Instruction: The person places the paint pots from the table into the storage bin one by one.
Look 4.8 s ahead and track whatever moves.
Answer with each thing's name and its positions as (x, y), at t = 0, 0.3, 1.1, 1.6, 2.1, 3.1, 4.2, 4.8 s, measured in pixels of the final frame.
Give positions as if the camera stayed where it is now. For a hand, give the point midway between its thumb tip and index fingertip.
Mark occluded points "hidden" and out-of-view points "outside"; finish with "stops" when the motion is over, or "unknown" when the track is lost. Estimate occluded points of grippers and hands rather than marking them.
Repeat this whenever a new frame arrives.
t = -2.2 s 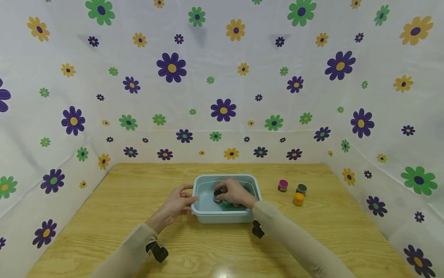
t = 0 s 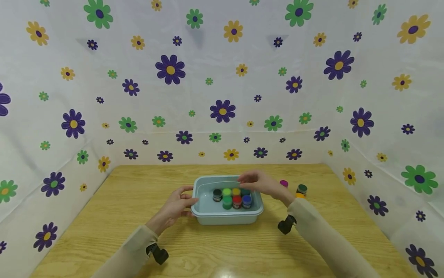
orange paint pot: (300, 196) (300, 196) (300, 196) (300, 196) (300, 196) (297, 200) (290, 200) (278, 193)
right hand: (240, 182) (246, 182) (263, 177) (276, 176) (286, 182) (293, 192) (286, 196) (275, 189)

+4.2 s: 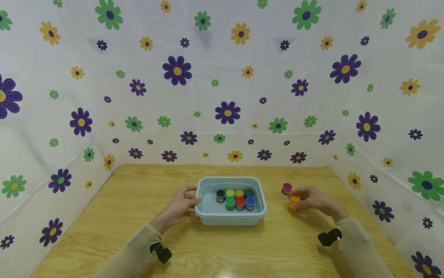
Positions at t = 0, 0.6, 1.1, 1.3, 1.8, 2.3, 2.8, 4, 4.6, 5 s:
orange paint pot: (294, 202) (282, 195) (272, 192) (267, 191) (253, 192) (241, 192) (230, 197) (221, 203) stops
right hand: (290, 198) (279, 191) (269, 189) (265, 188) (252, 189) (239, 190) (228, 194) (220, 200) stops

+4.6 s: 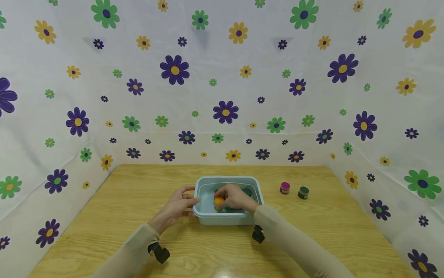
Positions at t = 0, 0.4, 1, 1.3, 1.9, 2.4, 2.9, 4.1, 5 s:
magenta paint pot: (284, 188) (284, 188) (284, 188) (284, 188) (284, 188) (284, 188) (284, 188) (277, 189) (263, 173)
right hand: (217, 200) (217, 200) (225, 192) (232, 187) (249, 179) (268, 174) (280, 177) (275, 184) (260, 172)

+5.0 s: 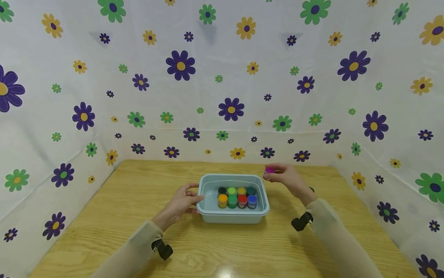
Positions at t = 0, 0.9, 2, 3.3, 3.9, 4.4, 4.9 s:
magenta paint pot: (269, 172) (234, 188) (214, 193) stops
right hand: (265, 171) (231, 186) (212, 192) (213, 190) (214, 188) (224, 185) (233, 182)

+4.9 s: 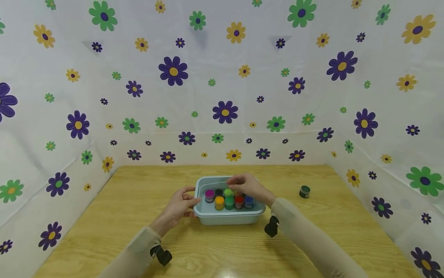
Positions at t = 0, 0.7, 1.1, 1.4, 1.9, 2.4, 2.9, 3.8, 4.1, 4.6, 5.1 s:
dark green paint pot: (305, 192) (305, 192) (305, 192) (305, 192) (305, 192) (305, 192) (305, 192) (298, 192) (291, 189) (274, 183) (260, 181)
right hand: (229, 184) (246, 180) (257, 179) (263, 178) (282, 178) (299, 179) (301, 185) (297, 187) (291, 185) (273, 180) (259, 177)

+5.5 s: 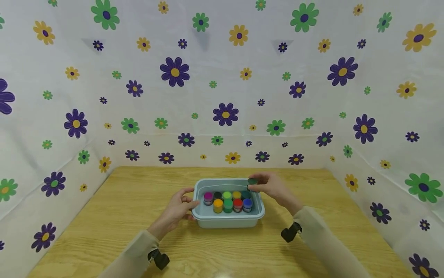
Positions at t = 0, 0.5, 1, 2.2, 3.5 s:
dark green paint pot: (252, 185) (239, 188) (227, 194) (209, 205) (209, 206)
right hand: (249, 181) (237, 186) (225, 192) (208, 202) (209, 199)

